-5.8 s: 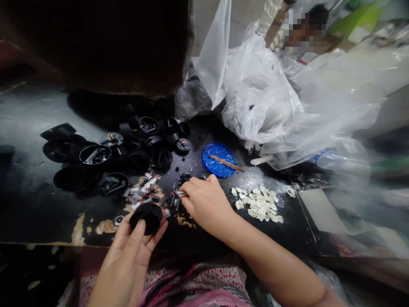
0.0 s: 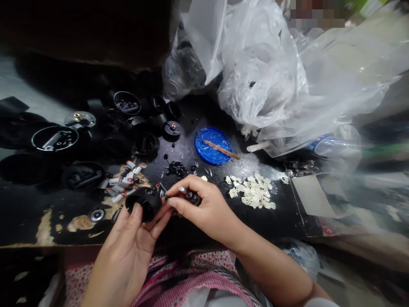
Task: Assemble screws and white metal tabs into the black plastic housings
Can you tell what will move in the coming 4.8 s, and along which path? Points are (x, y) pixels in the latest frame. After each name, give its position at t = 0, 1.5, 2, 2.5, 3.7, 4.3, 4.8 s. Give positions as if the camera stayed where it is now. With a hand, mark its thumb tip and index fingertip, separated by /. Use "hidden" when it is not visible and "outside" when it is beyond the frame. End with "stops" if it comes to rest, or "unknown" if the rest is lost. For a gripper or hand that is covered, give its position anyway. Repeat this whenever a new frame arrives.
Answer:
round black plastic housing: (143, 204) hidden (149, 220) hidden (168, 207) (168, 203) (168, 200)
small dark-handled metal driver tool: (190, 196) (185, 214) (181, 219) (178, 193) (185, 212) (240, 181) (200, 209)
right hand: (169, 202)/(169, 198) (180, 225)/(170, 213) (178, 233)/(167, 223) (178, 200)/(175, 199) (179, 208)/(177, 212) (225, 182)/(223, 180) (190, 210)/(190, 206)

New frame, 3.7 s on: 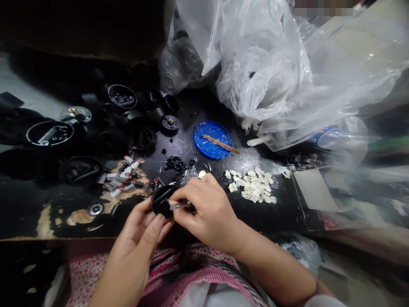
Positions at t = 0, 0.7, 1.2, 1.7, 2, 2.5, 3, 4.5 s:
round black plastic housing: (165, 201) (165, 197) (165, 195) (166, 196) (170, 200) (165, 210) hidden hidden
small dark-handled metal driver tool: (181, 206) (238, 175) (197, 203) (185, 213) (185, 216) (182, 230) (155, 239) (169, 188)
white metal tab: hidden hidden hidden (174, 200) (174, 203) (168, 212) hidden hidden
right hand: (175, 202)/(173, 205) (223, 175)/(220, 174) (187, 204)/(187, 200) (181, 206)/(176, 207) (181, 207)/(175, 210) (171, 222)/(167, 227) (144, 241)/(137, 245) (154, 191)/(157, 194)

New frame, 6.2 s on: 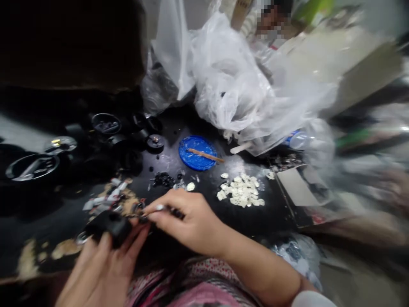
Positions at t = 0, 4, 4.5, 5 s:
round black plastic housing: (109, 229) hidden hidden (141, 212)
small dark-handled metal driver tool: (172, 211) (188, 137) (190, 142) (198, 155)
right hand: (149, 220)/(145, 217) (184, 141)/(184, 140) (184, 147)/(185, 146) (181, 159)/(185, 163)

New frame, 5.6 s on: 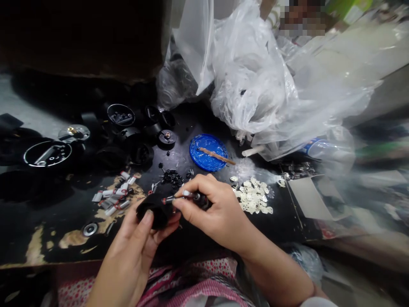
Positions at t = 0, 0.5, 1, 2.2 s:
round black plastic housing: (155, 211) (155, 227) (152, 240) (149, 228)
small dark-handled metal driver tool: (196, 198) (198, 214) (193, 217) (187, 226)
screw pin with spring and red tip: (169, 200) (176, 221) hidden hidden
left hand: (151, 206)/(154, 197) (152, 229)/(148, 211) (144, 233)/(142, 217) (155, 230)/(146, 213)
right hand: (175, 202)/(179, 201) (173, 240)/(171, 221) (171, 222)/(170, 223) (165, 227)/(162, 224)

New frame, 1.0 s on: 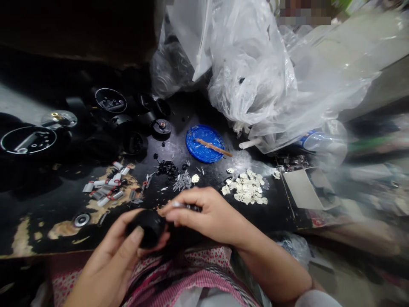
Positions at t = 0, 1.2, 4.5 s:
round black plastic housing: (146, 229) (142, 218) (126, 214)
small dark-handled metal driver tool: (188, 206) (181, 214) (164, 189)
left hand: (138, 222)/(136, 207) (148, 219)/(139, 203) (127, 210)/(124, 196)
right hand: (165, 212)/(164, 213) (159, 215)/(155, 212) (166, 191)/(166, 189)

